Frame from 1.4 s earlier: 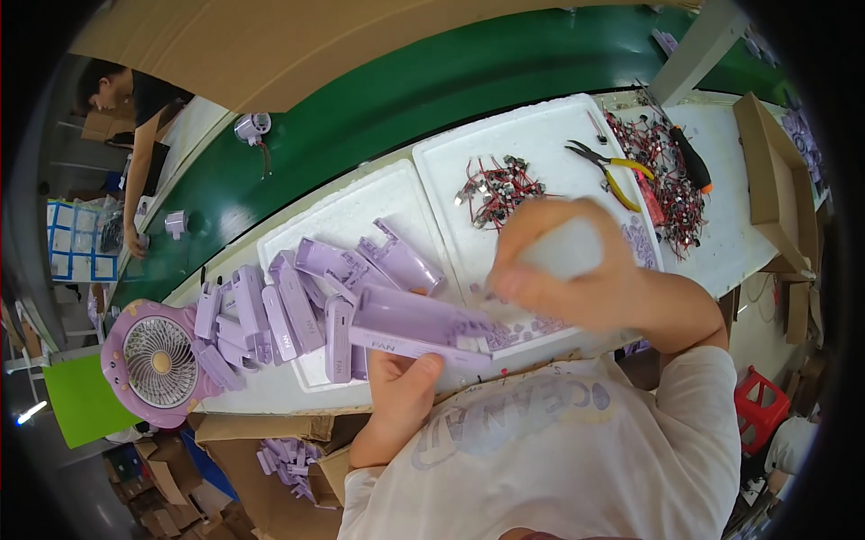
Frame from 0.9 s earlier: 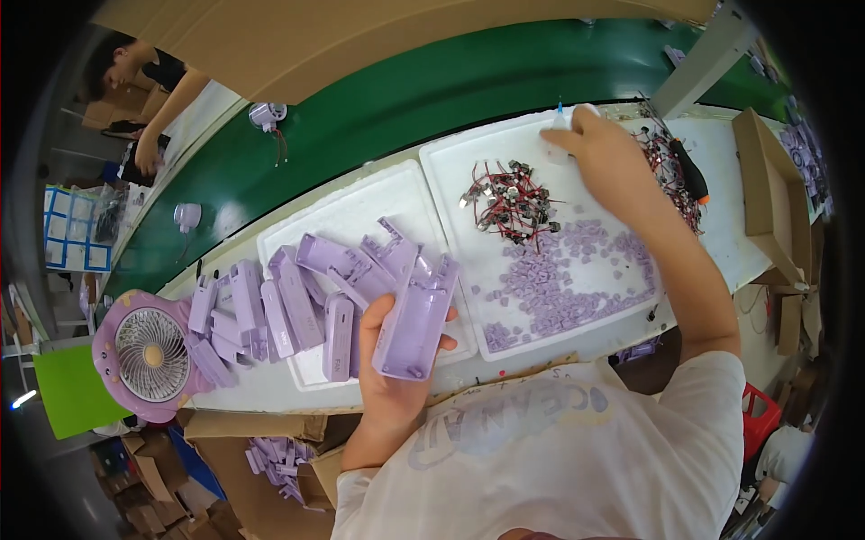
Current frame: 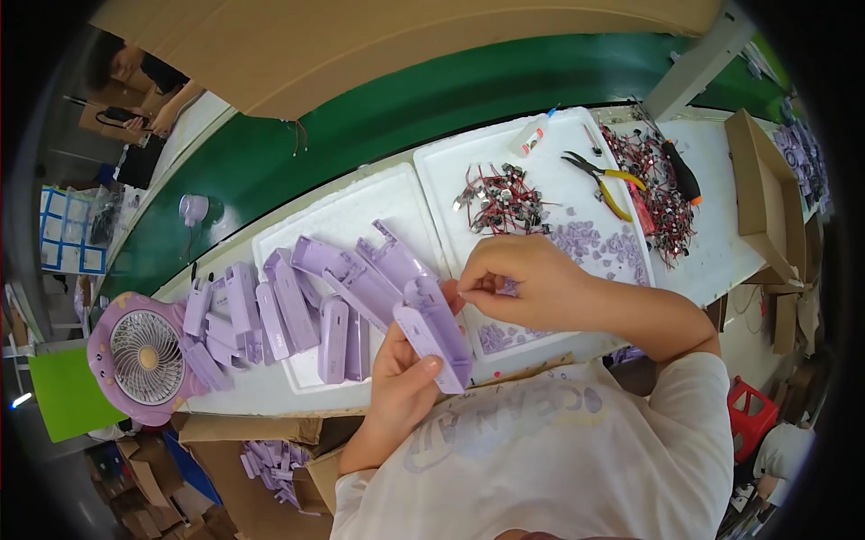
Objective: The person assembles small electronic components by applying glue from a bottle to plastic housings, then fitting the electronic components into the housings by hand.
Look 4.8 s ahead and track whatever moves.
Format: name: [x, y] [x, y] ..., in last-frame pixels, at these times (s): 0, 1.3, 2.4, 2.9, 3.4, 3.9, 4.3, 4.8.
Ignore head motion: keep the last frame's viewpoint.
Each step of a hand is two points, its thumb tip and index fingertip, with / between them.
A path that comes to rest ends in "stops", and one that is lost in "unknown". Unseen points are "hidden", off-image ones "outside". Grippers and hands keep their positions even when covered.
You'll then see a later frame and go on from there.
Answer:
white glue bottle with blue nozzle: [531, 136] [531, 136] [560, 156] [554, 222] [536, 267] [531, 275] [567, 214] [553, 124]
purple plastic fan housing: [434, 337] [462, 344] [442, 338] [453, 341] [454, 351] [457, 353] [450, 349] [432, 335]
left hand: [440, 357]/[435, 295] [488, 372]/[439, 321] [444, 351]/[438, 299] [438, 355]/[457, 301] [445, 374]/[460, 305] [453, 379]/[458, 305] [443, 375]/[452, 306] [403, 335]/[446, 306]
right hand: [475, 300]/[469, 291] [464, 333]/[459, 309] [534, 158]/[536, 162] [516, 235]/[500, 257] [490, 296]/[485, 288] [486, 300]/[485, 289] [514, 226]/[518, 218] [557, 163]/[548, 155]

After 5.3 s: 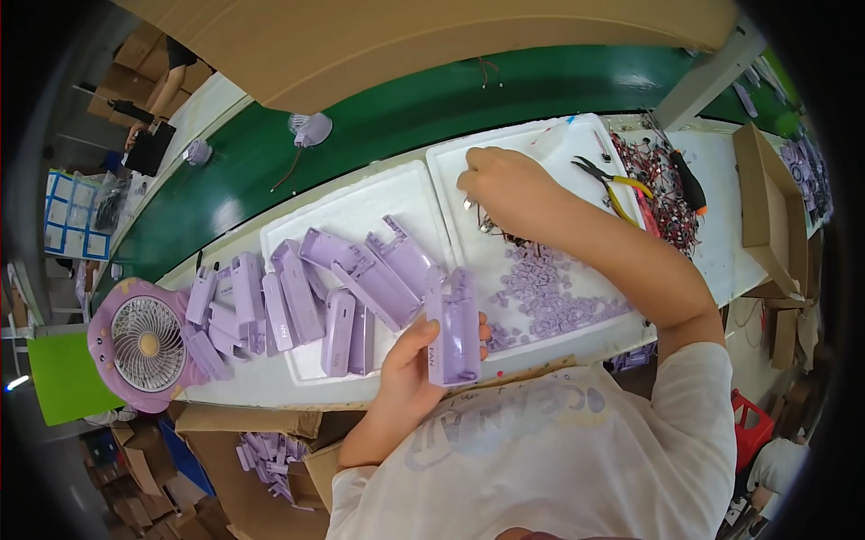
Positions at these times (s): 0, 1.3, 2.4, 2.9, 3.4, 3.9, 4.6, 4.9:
purple plastic fan housing: [453, 328] [466, 327] [430, 157] [532, 84] stops
purple plastic fan housing: [374, 286] [374, 286] [374, 286] [391, 277] [425, 284] [476, 305] [474, 348] [481, 351]
left hand: [428, 326]/[462, 299] [430, 320]/[468, 296] [388, 316]/[361, 286] [401, 289]/[366, 251] [433, 292]/[394, 244] [474, 330]/[458, 271] [497, 363]/[468, 302] [493, 359]/[470, 306]
right hand: [482, 197]/[484, 195] [475, 291]/[472, 286] [489, 208]/[490, 194] [483, 182]/[485, 176] [509, 306]/[508, 299] [507, 307]/[498, 291] [481, 336]/[484, 325] [484, 333]/[488, 319]

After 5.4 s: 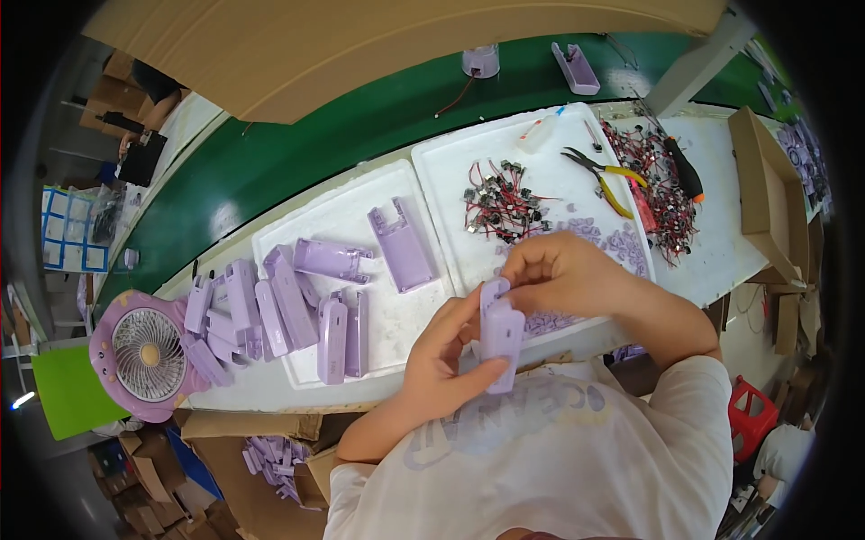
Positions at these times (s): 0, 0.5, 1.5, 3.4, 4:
white glue bottle with blue nozzle: [539, 132] [535, 132] [553, 283] [549, 129] [549, 129]
purple plastic fan housing: [499, 336] [463, 335] [462, 341] [441, 333] [446, 358]
left hand: [498, 363]/[480, 286] [448, 335]/[470, 299] [447, 342]/[463, 296] [450, 355]/[457, 297] [493, 357]/[458, 299]
right hand: [512, 300]/[507, 283] [550, 136]/[536, 119] [494, 308]/[498, 286] [492, 290]/[484, 279] [491, 315]/[498, 309]

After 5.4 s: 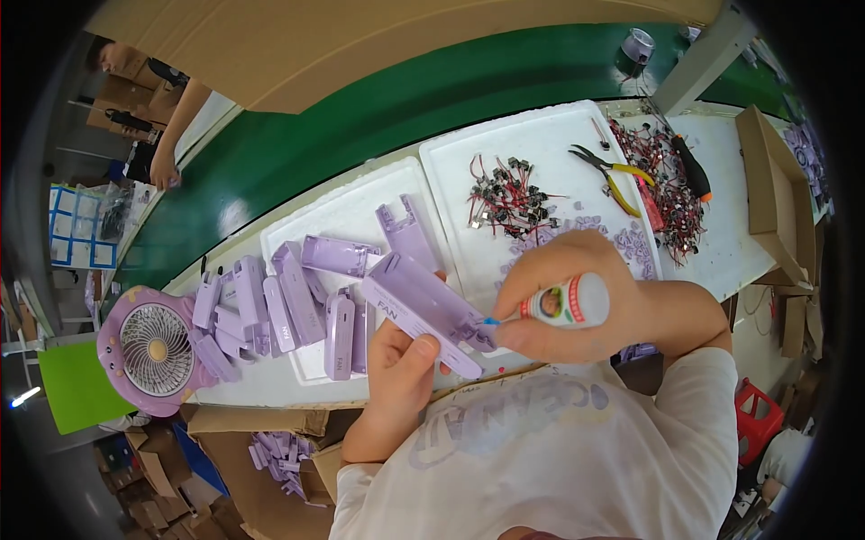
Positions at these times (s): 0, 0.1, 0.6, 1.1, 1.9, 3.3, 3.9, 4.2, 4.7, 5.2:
white glue bottle with blue nozzle: [561, 302] [558, 305] [545, 303] [573, 123] [558, 125] stops
purple plastic fan housing: [426, 313] [427, 313] [428, 311] [405, 317] [436, 314] [449, 317] [462, 312] [464, 314] [468, 319] [457, 302]
small component with red and black wires: hidden hidden hidden hidden hidden [502, 231] [462, 277] [465, 276] [457, 267] [449, 259]
left hand: [423, 339]/[438, 286] [427, 337]/[436, 285] [429, 341]/[436, 285] [421, 345]/[401, 283] [413, 327]/[419, 283] [418, 319]/[453, 278] [436, 313]/[463, 275] [443, 316]/[465, 276] [449, 310]/[464, 277] [436, 296]/[460, 267]
right hand: [508, 345]/[509, 325] [503, 347]/[504, 326] [494, 337]/[498, 322] [570, 122]/[562, 108] [510, 239]/[516, 226] [516, 235]/[510, 228] [484, 282]/[475, 269] [488, 291]/[481, 266] [488, 283]/[475, 273] [469, 263]/[466, 250]

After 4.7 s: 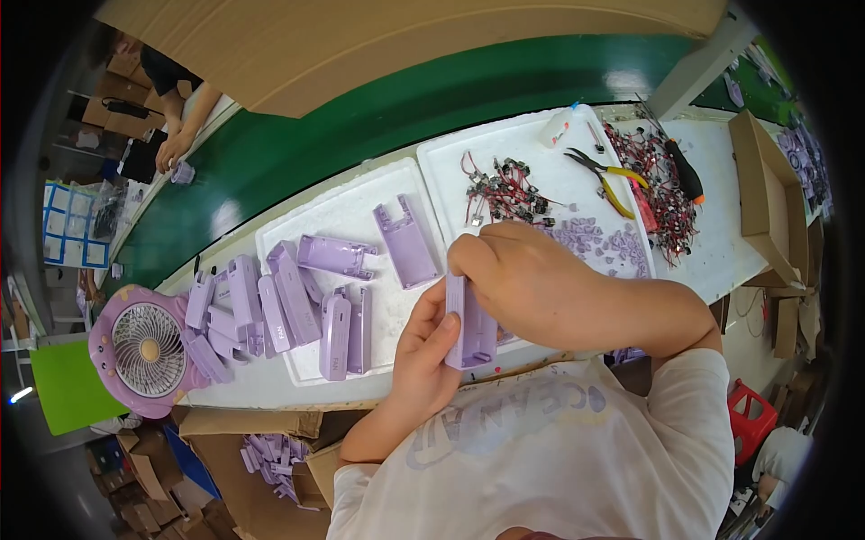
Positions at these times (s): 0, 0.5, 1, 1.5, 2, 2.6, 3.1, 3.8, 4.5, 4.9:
purple plastic fan housing: [470, 315] [460, 299] [464, 301] [432, 297] [482, 76] [568, 68] stops
purple plastic fan housing: [337, 256] [337, 256] [337, 256] [337, 256] [340, 258] [390, 300] [410, 309] [409, 306] [412, 310] [418, 316]
left hand: [447, 309]/[461, 276] [434, 295]/[457, 266] [438, 296]/[463, 266] [431, 295]/[459, 261] [318, 277]/[328, 230] [396, 340]/[338, 259] [366, 315]/[387, 257] [406, 321]/[446, 277] [405, 327]/[452, 283] [428, 340]/[457, 281]
right hand: [486, 282]/[473, 272] [467, 262]/[464, 249] [468, 270]/[465, 256] [485, 344]/[479, 326] [498, 98]/[496, 93] [513, 278]/[512, 271] [514, 290]/[509, 280] [485, 280]/[481, 266] [493, 300]/[480, 295] [506, 305]/[490, 296]

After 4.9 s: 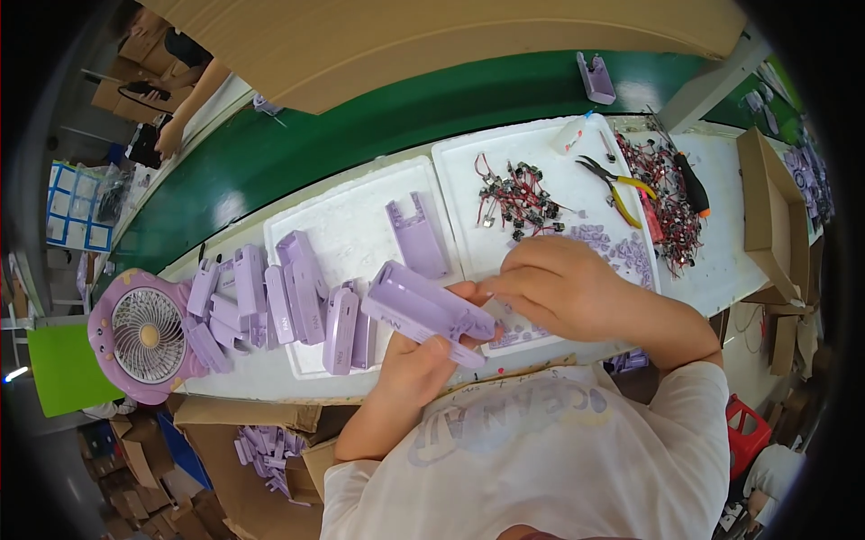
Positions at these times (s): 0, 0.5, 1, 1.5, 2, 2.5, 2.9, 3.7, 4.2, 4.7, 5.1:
white glue bottle with blue nozzle: [569, 135] [569, 135] [569, 135] [570, 137] [568, 249] [550, 283] [547, 288] [604, 218] [565, 304] [598, 124] [600, 138]
purple plastic fan housing: [428, 312] [441, 354] [454, 316] [446, 291] [434, 298] [432, 300] [431, 302] [424, 302] [427, 309] [426, 318] [435, 311]
left hand: [437, 337]/[467, 280] [497, 370]/[462, 287] [485, 344]/[454, 282] [442, 307]/[457, 272] [434, 318]/[444, 278] [439, 329]/[446, 281] [440, 330]/[445, 280] [437, 332]/[440, 283] [444, 344]/[446, 284] [443, 356]/[416, 279] [401, 321]/[408, 272]
right hand: [514, 306]/[500, 296] [495, 326]/[488, 314] [497, 301]/[500, 290] [580, 140]/[569, 121] [525, 271]/[526, 252] [491, 318]/[500, 301] [490, 320]/[494, 304] [555, 228]/[554, 218] [510, 332]/[508, 315] [606, 128]/[587, 105] [528, 256]/[532, 247]

